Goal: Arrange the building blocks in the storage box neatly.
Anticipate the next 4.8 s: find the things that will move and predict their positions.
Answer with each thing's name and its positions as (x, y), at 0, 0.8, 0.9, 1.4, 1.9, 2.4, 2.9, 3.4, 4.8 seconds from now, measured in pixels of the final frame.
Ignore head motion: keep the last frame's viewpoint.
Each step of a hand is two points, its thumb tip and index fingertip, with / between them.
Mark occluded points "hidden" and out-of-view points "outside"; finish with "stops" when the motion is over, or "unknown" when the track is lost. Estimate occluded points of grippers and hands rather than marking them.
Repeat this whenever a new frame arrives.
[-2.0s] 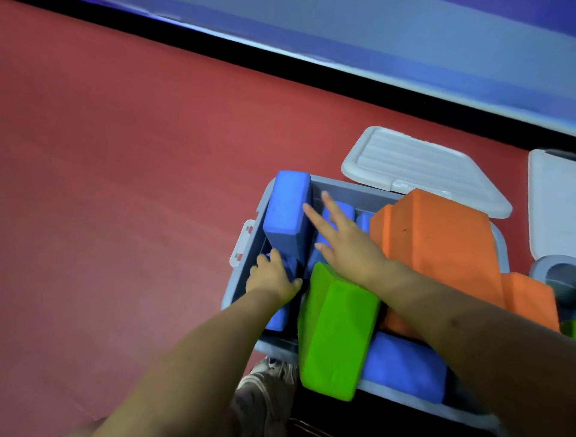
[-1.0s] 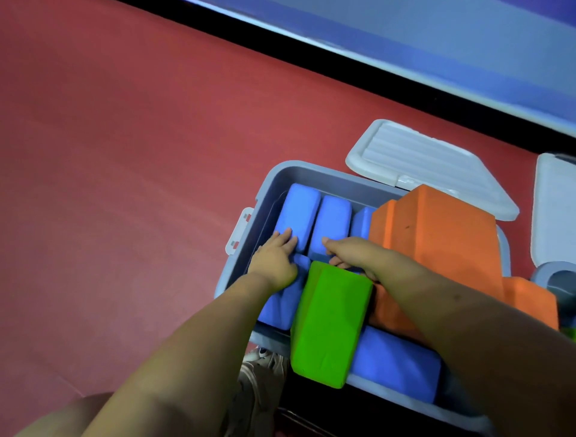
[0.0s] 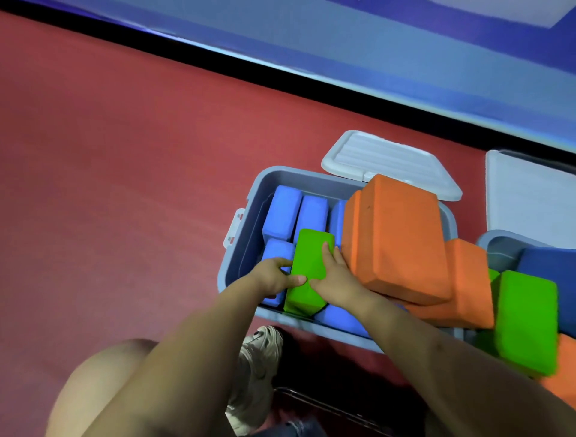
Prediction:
green foam block: (309, 271) (297, 276) (295, 277) (301, 276) (309, 290) stops
orange foam block: (405, 239) (405, 239) (405, 239) (405, 239) (405, 239) (405, 239) (403, 238) (407, 232) (250, 228)
orange foam block: (352, 230) (352, 230) (352, 230) (352, 230) (352, 230) (363, 245) (362, 237) (365, 228) (310, 247)
left hand: (307, 277)/(290, 262) (290, 287)/(264, 263) (288, 287)/(263, 261) (292, 288)/(269, 263) (305, 258)/(300, 264) (386, 210)/(357, 223) (364, 248)/(360, 261) (373, 237)/(364, 253) (350, 208)/(349, 197)
right hand: (308, 281)/(325, 240) (298, 304)/(305, 251) (299, 309)/(304, 253) (301, 308)/(307, 259) (324, 277)/(330, 265) (433, 277)/(403, 303) (416, 271)/(392, 286) (444, 261)/(406, 286) (326, 256)/(341, 231)

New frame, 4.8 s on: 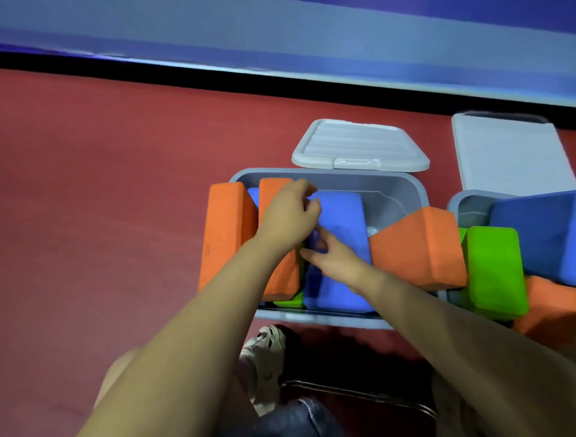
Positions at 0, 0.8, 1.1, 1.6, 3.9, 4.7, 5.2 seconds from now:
orange foam block: (280, 241) (269, 217) stops
blue foam block: (340, 225) (339, 228) (336, 225) (348, 218) (396, 166) (404, 168) (393, 197)
orange foam block: hidden hidden hidden (362, 261) (341, 240) (344, 244) (332, 223)
left hand: (312, 197)/(311, 187) (322, 242)/(308, 233) (317, 231)/(302, 239) (306, 204)/(315, 237) (333, 210)/(319, 205) (341, 202)/(316, 202) (343, 228)/(309, 194)
right hand: (302, 248)/(314, 221) (360, 240)/(359, 243) (362, 244)/(361, 247) (351, 232)/(377, 238) (386, 173)/(405, 132) (395, 176)/(420, 135) (381, 198)/(401, 160)

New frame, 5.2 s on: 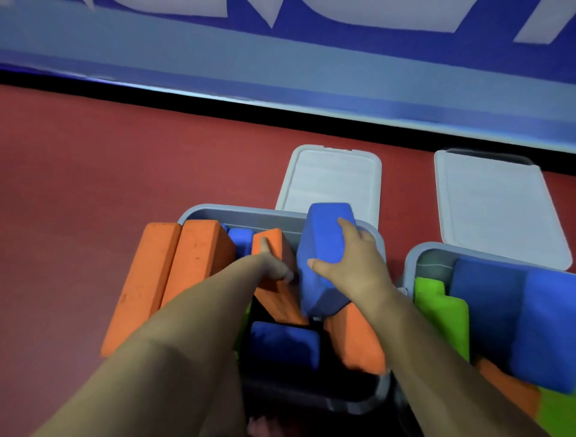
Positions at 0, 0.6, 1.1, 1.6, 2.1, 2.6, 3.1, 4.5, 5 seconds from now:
orange foam block: (198, 266) (198, 266) (198, 266) (198, 266) (198, 266) (198, 266) (198, 266) (202, 284) (203, 284)
blue foam block: (326, 257) (312, 256) (306, 261) (304, 265) (302, 267) (301, 266) (299, 266) stops
orange foam block: (275, 273) (269, 254) stops
orange foam block: (356, 339) (356, 339) (356, 339) (331, 288) (335, 279) (329, 269) (328, 271) (335, 273) (335, 273)
blue foam block: (284, 346) (284, 346) (284, 346) (284, 346) (284, 346) (284, 346) (284, 346) (273, 325) (269, 325)
left hand: (285, 279)/(257, 237) (289, 281)/(258, 234) (266, 268)/(262, 251) (291, 265)/(306, 256) (282, 279)/(300, 265) (286, 275)/(301, 263) (277, 270)/(292, 259) (241, 262)/(243, 250) (238, 264)/(239, 244)
right hand: (309, 259)/(339, 215) (292, 267)/(323, 238) (287, 271)/(314, 250) (333, 271)/(348, 257) (322, 298)/(357, 256) (321, 278)/(348, 248) (321, 269)/(344, 245) (267, 346)/(300, 305) (255, 324)/(302, 309)

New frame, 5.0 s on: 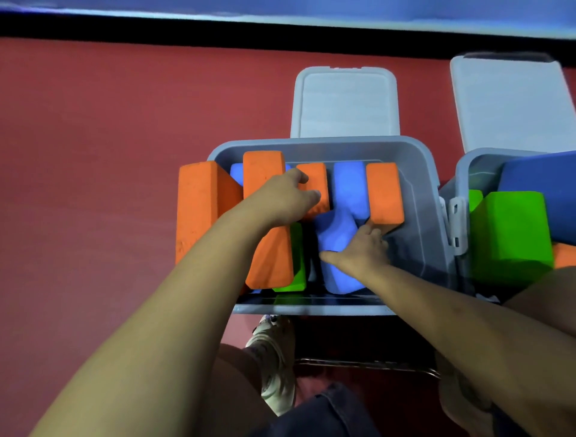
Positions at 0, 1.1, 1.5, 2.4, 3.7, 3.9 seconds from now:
orange foam block: (267, 220) (270, 218) (267, 219) (387, 235) (360, 241) (363, 261)
blue foam block: (339, 250) (319, 258) (314, 261) stops
left hand: (319, 187)/(306, 170) (308, 188)/(298, 177) (258, 169)/(240, 168) (385, 149)/(388, 196) (374, 242)/(353, 236) (358, 280)/(352, 273)
right hand: (322, 253)/(362, 233) (306, 258)/(331, 250) (311, 206)/(326, 203) (441, 173)/(414, 186) (385, 264)/(382, 227) (388, 305)/(386, 281)

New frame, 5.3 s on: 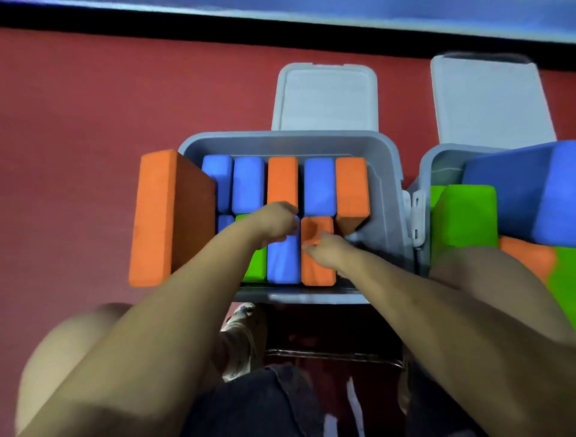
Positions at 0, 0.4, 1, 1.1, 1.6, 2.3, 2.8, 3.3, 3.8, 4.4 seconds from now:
orange foam block: (169, 216) (185, 213) (303, 224) (323, 251) (384, 240) (357, 250) (358, 248) (361, 250) (359, 245) (359, 245)
grey plastic storage box: (292, 218) (292, 218) (292, 218) (292, 218) (292, 218) (292, 218) (292, 218) (292, 218) (286, 216) (261, 216)
left hand: (297, 226)/(300, 217) (198, 238)/(126, 207) (287, 228)/(279, 245) (307, 235)/(299, 257) (331, 193)/(342, 212) (338, 209)/(347, 227) (349, 219)/(353, 243) (342, 200)/(349, 220) (355, 217)/(362, 237) (371, 217)/(383, 240)
right hand: (306, 239)/(315, 233) (290, 259)/(308, 246) (339, 314)/(350, 206) (356, 321)/(348, 222) (379, 260)/(421, 183) (353, 275)/(374, 230) (368, 271)/(367, 229) (371, 275)/(366, 241) (408, 291)/(399, 282) (378, 288)/(360, 289)

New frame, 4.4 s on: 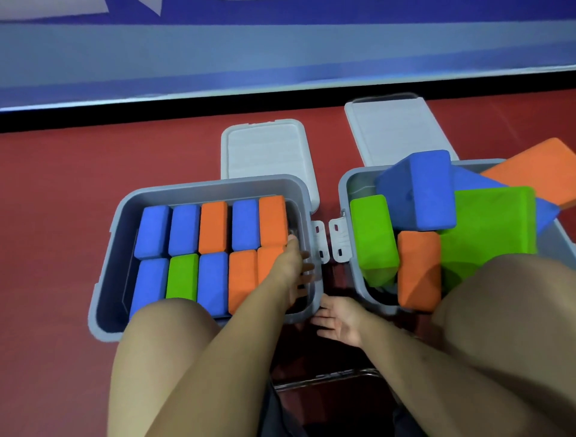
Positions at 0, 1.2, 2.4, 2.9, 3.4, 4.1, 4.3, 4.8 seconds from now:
green foam block: (373, 239) (373, 239) (373, 239) (377, 250) (364, 247) (384, 262) (382, 264) (380, 258)
blue foam block: (419, 191) (419, 191) (419, 191) (419, 191) (410, 192) (424, 209) (419, 213) (412, 208)
left hand: (293, 237)/(312, 256) (335, 247)/(359, 276) (358, 213)/(368, 235) (364, 200)/(385, 218) (342, 196)/(360, 208) (373, 197)/(370, 224) (403, 215)/(361, 215) (399, 242)/(360, 205)
right hand: (319, 299)/(307, 304) (415, 233)/(402, 233) (428, 225)/(412, 221) (406, 217)/(395, 216) (390, 181)/(383, 192) (413, 188)/(404, 198) (426, 190)/(441, 173) (402, 230)/(441, 174)

